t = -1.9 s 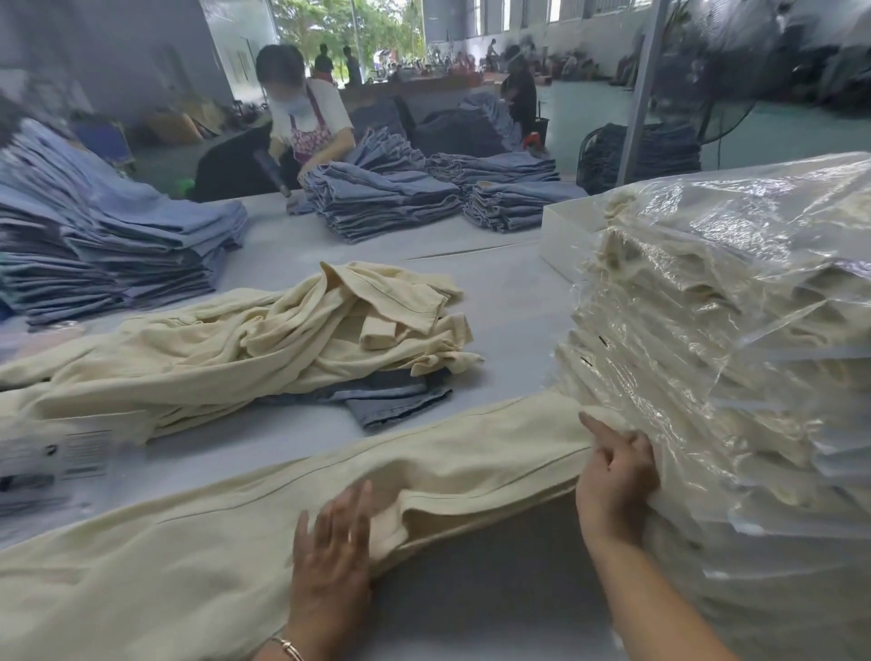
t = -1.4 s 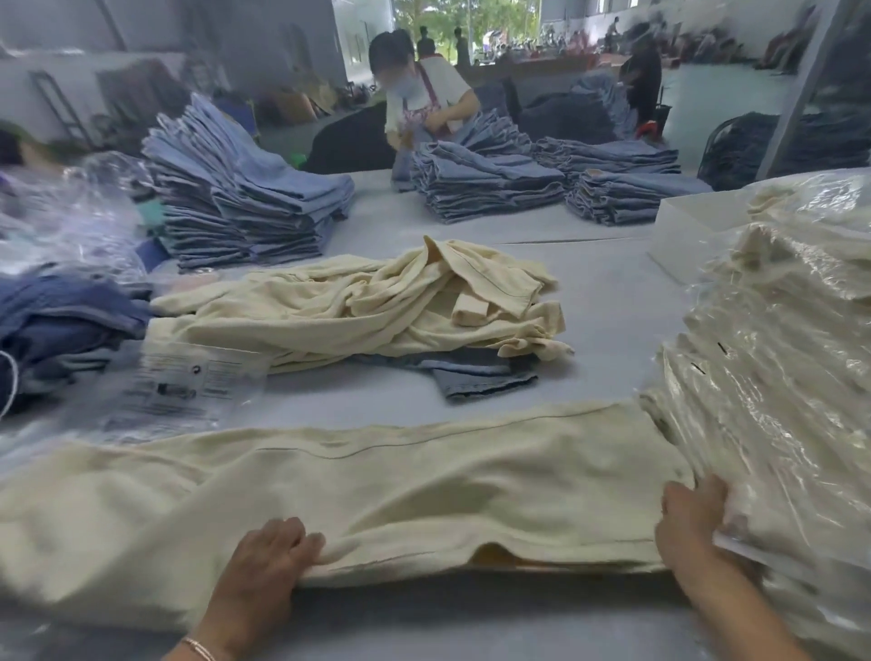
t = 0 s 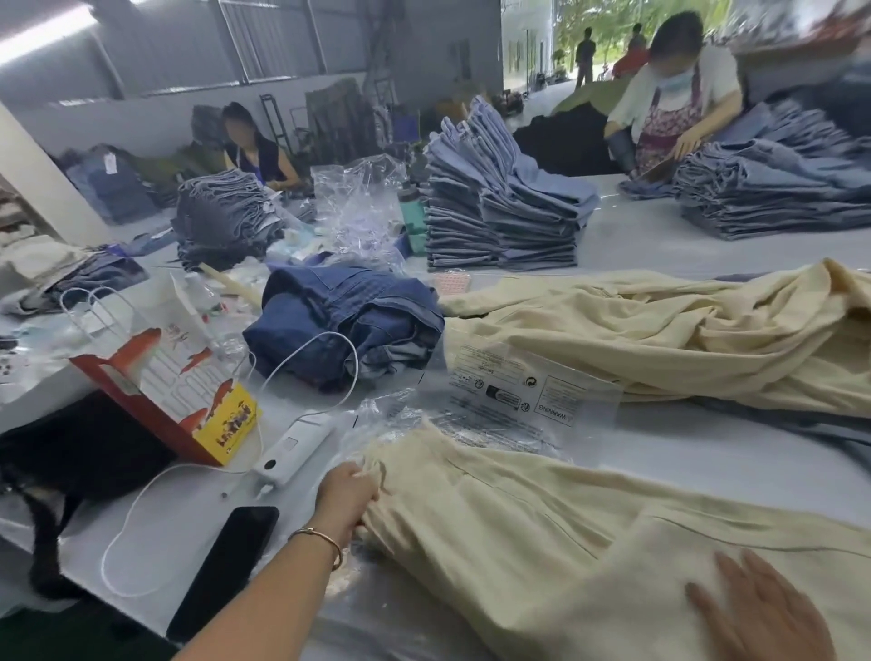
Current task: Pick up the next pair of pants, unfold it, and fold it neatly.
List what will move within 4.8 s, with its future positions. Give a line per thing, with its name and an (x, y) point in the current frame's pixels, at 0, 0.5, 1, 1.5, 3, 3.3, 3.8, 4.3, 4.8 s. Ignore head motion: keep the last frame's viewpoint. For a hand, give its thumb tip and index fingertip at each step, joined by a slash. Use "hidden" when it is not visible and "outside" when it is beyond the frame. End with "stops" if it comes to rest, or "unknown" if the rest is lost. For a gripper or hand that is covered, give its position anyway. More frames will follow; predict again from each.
cream pants: (667, 572) (645, 557) (673, 556) (667, 576) (801, 598) (806, 602) (638, 556) (618, 554) (614, 544)
left hand: (376, 489)/(373, 479) (331, 501)/(321, 464) (364, 405)/(369, 416) (471, 438)/(465, 391) outside outside (676, 576)/(680, 545) (393, 508)/(351, 508) (369, 473)/(379, 468)
right hand: (696, 556)/(724, 514) (736, 546)/(776, 521) (793, 570)/(849, 542) outside outside outside (837, 576)/(833, 551) (697, 578)/(704, 537) (670, 579)/(669, 524)

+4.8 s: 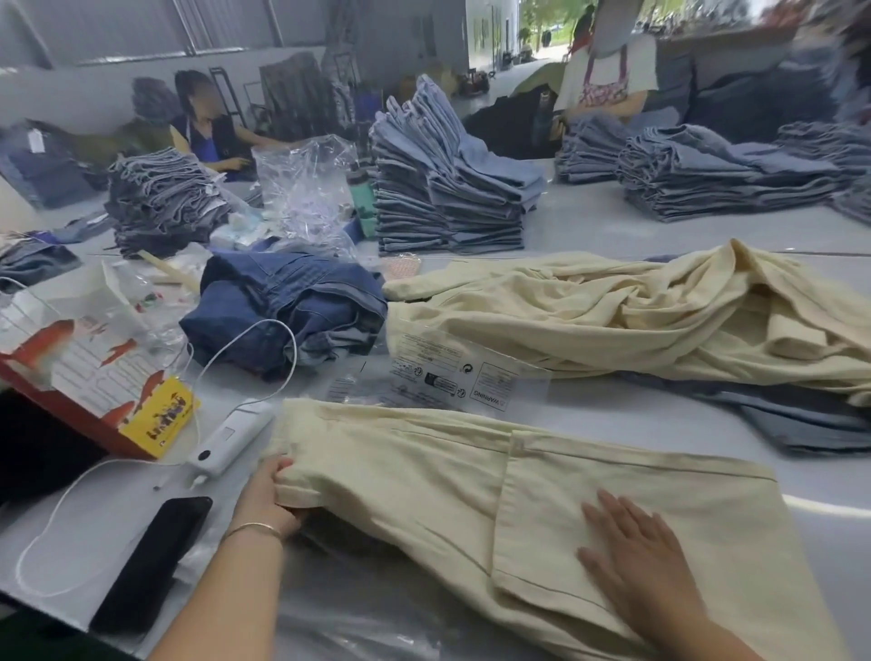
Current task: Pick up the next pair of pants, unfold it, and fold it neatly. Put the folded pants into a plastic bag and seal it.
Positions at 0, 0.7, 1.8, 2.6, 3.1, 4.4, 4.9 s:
cream pants: (531, 511) (653, 525) (774, 571) (774, 571) (774, 571) (774, 571) (736, 560)
clear printed plastic bag: (435, 391) (435, 391) (435, 391) (400, 465) (414, 463) (374, 422) (392, 457)
left hand: (300, 458)/(311, 454) outside/(751, 613) (524, 509)/(530, 484) (409, 509)/(412, 527) (569, 555)/(563, 552) (518, 395)/(492, 405) (527, 474)/(503, 500)
right hand: (578, 540)/(583, 490) (751, 518)/(740, 496) (782, 506)/(818, 418) (579, 537)/(571, 531) (580, 522)/(594, 548) (665, 445)/(663, 448) (730, 528)/(716, 453)

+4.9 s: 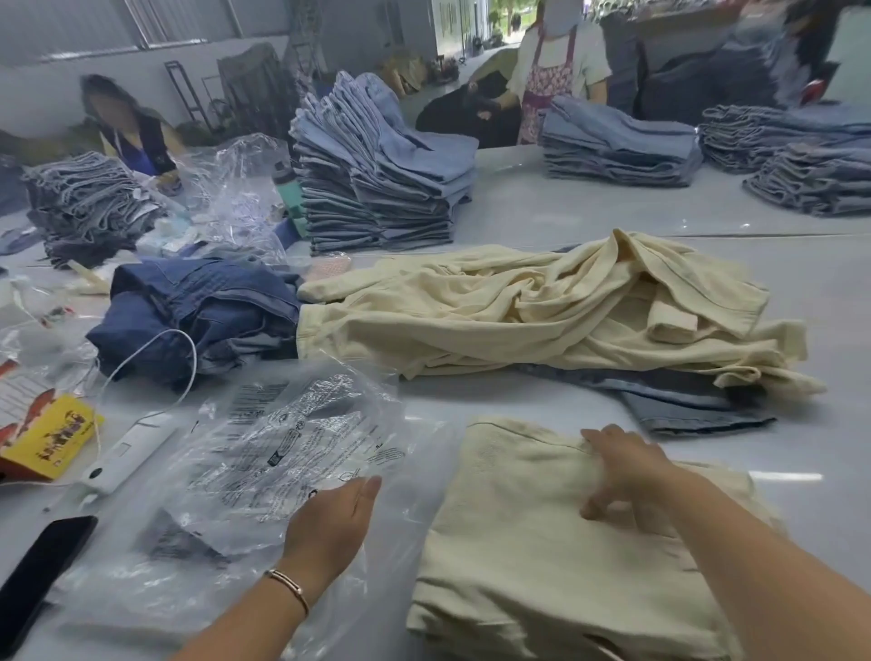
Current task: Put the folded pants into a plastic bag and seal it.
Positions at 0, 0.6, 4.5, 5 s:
cream pants: (585, 545) (600, 590) hidden hidden
clear printed plastic bag: (286, 463) (290, 496) (595, 445) (557, 451)
left hand: (373, 478)/(365, 503) (458, 545)/(410, 497) (562, 560)/(601, 513) (433, 546)/(433, 520)
right hand: (579, 515)/(584, 441) outside/(511, 571) unknown

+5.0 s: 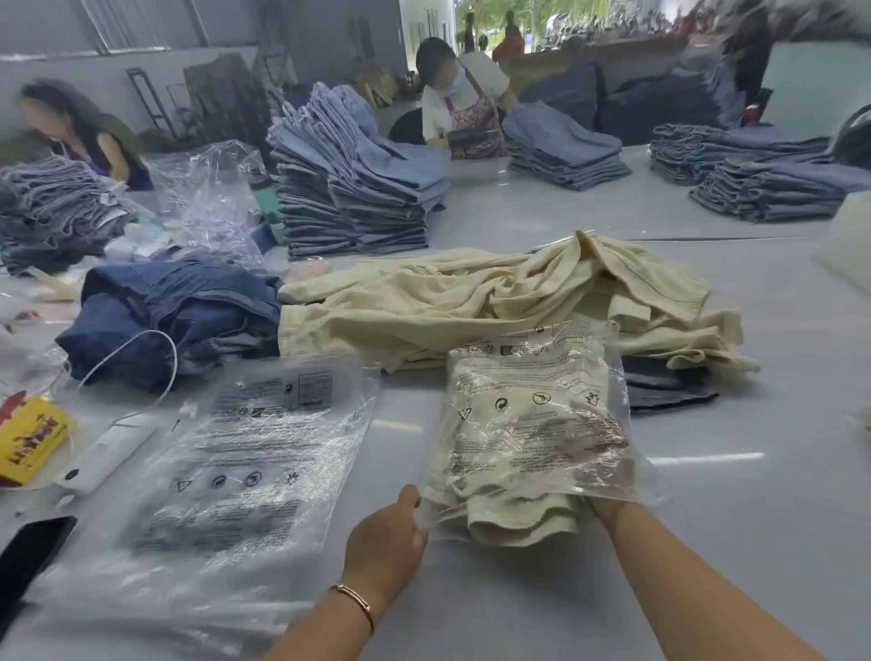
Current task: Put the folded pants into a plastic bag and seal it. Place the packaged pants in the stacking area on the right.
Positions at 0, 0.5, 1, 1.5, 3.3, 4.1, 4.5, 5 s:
cream pants: hidden (526, 441) (533, 442) (538, 445) (546, 456) (543, 465) (548, 463) outside
clear printed plastic bag: (531, 423) (526, 441) (533, 442) (538, 449) (542, 468) (543, 474) (548, 463) outside
left hand: (419, 516)/(419, 494) (426, 529)/(409, 508) (441, 558)/(429, 477) (561, 485)/(549, 437) (656, 580)/(659, 607) (426, 491)/(402, 502) (501, 470)/(506, 482) (790, 238)/outside

